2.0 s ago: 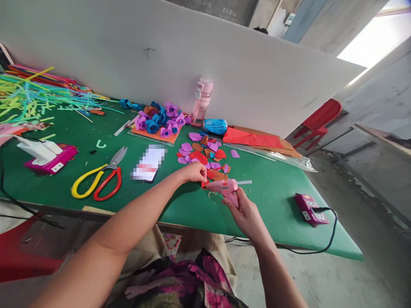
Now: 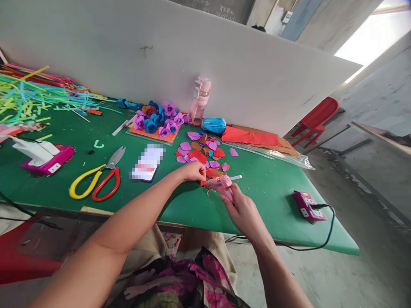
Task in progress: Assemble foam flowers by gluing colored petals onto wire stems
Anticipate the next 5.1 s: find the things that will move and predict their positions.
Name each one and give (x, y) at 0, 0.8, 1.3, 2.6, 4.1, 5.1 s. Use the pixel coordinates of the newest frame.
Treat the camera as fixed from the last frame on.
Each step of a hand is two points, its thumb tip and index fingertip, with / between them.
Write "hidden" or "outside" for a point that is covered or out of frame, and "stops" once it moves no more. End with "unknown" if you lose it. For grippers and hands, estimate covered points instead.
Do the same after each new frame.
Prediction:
pink hot glue gun: (223, 184) (225, 183) (227, 183) (230, 183) (228, 183) (264, 179)
red foam petal: (203, 183) (203, 183) (204, 183) (205, 183) (204, 183) (207, 169)
left hand: (205, 182)/(203, 181) (204, 181)/(204, 181) (204, 180)/(203, 180) (205, 181)/(204, 180) (205, 180)/(203, 180) (210, 165)/(204, 164)
right hand: (224, 195)/(223, 189) (226, 195)/(226, 190) (228, 195)/(228, 191) (231, 194)/(230, 189) (230, 194)/(230, 187) (261, 181)/(260, 184)

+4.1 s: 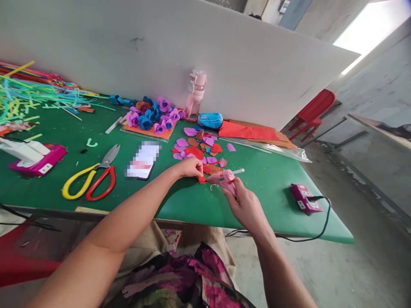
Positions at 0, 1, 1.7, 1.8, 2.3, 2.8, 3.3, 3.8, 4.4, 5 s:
pink hot glue gun: (225, 178) (261, 174) (257, 175) stops
red foam petal: (202, 180) (203, 165) (198, 158) (198, 153) (199, 155) (204, 149) (216, 145) (218, 144) stops
left hand: (202, 177)/(200, 176) (206, 161)/(201, 160) (202, 153)/(198, 154) (199, 150)/(195, 151) (201, 153)/(198, 154) (198, 142)/(199, 145) (205, 146)/(203, 149) (212, 152)/(208, 156) stops
right hand: (227, 190)/(227, 182) (258, 175)/(257, 179) (213, 142)/(208, 148) (210, 138)/(203, 144) (201, 155)/(200, 158) (215, 147)/(213, 149) (218, 145)/(215, 146) (220, 144)/(218, 146) (222, 143)/(221, 146) (224, 142)/(222, 146)

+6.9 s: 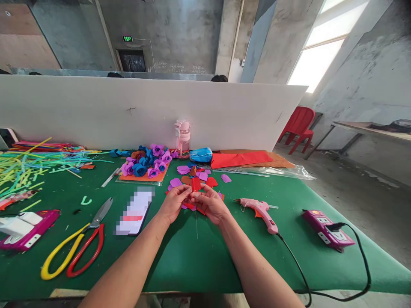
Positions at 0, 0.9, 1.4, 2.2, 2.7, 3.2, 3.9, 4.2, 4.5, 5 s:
red foam petal: (196, 184) (195, 186) (193, 188) (189, 187) (188, 185) (188, 186) (191, 190) stops
thin wire stem: (196, 221) (199, 222) (198, 221) (200, 216) (193, 204) (193, 202) stops
left hand: (194, 189)/(194, 191) (194, 190)/(193, 191) (193, 189)/(191, 190) (192, 189)/(190, 189) (191, 188)/(187, 189) (186, 184)/(186, 190) (190, 188)/(189, 189) stops
right hand: (195, 195)/(197, 187) (195, 196)/(198, 189) (192, 196)/(194, 191) (193, 196)/(193, 191) (191, 197)/(191, 194) (192, 196)/(191, 197) stops

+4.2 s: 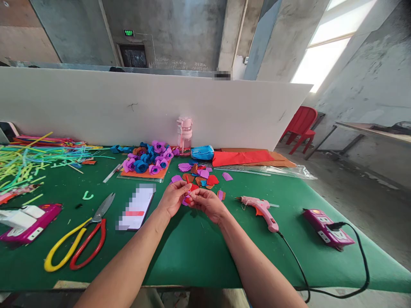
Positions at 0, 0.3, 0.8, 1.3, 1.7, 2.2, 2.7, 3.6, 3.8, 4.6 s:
thin wire stem: (192, 197) (192, 197) (192, 198) (191, 198) (192, 198) (192, 197) (193, 191) (200, 193) stops
left hand: (193, 186)/(188, 188) (193, 186)/(188, 189) (191, 184)/(191, 189) (193, 186)/(186, 189) (195, 186)/(195, 183) (191, 183)/(192, 184) (196, 185)/(196, 189) (202, 193)/(199, 197) stops
right hand: (192, 195)/(192, 197) (192, 196)/(191, 197) (193, 195)/(192, 195) (191, 197)/(190, 199) (193, 194)/(192, 196) (192, 196)/(191, 197) (195, 191)/(196, 192) (201, 185)/(201, 188) stops

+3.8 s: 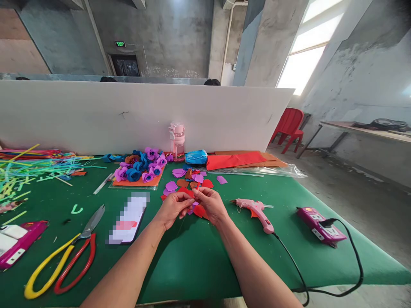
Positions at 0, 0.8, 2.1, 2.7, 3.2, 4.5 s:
pink hot glue gun: (256, 208) (256, 208) (256, 208) (256, 208) (254, 210) (209, 236)
red foam petal: (199, 210) (199, 210) (199, 206) (195, 213) (195, 225) (191, 230)
left hand: (196, 199)/(194, 203) (195, 199)/(194, 201) (193, 197)/(191, 199) (198, 210)/(194, 209) (198, 220)/(196, 219) (192, 224)/(193, 225)
right hand: (194, 191)/(195, 194) (196, 189)/(193, 192) (203, 207)/(206, 209) (249, 206)/(249, 207) (256, 219)/(260, 221) (215, 242)/(218, 242)

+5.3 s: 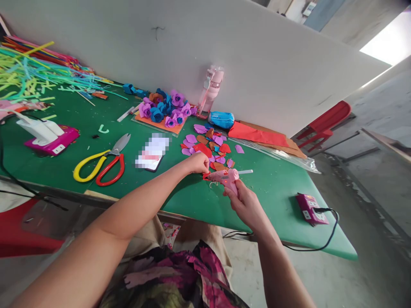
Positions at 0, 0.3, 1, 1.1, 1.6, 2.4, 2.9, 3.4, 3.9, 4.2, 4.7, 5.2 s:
right hand: (226, 188)/(227, 192) (226, 188)/(227, 192) (226, 188)/(224, 189) (226, 187)/(224, 189) (226, 186)/(224, 186) (228, 187)/(228, 190) (229, 187)/(230, 190) (233, 188)/(233, 190) (228, 187)/(228, 191) (228, 187)/(228, 192) (235, 188)/(236, 192) (231, 187)/(232, 191)

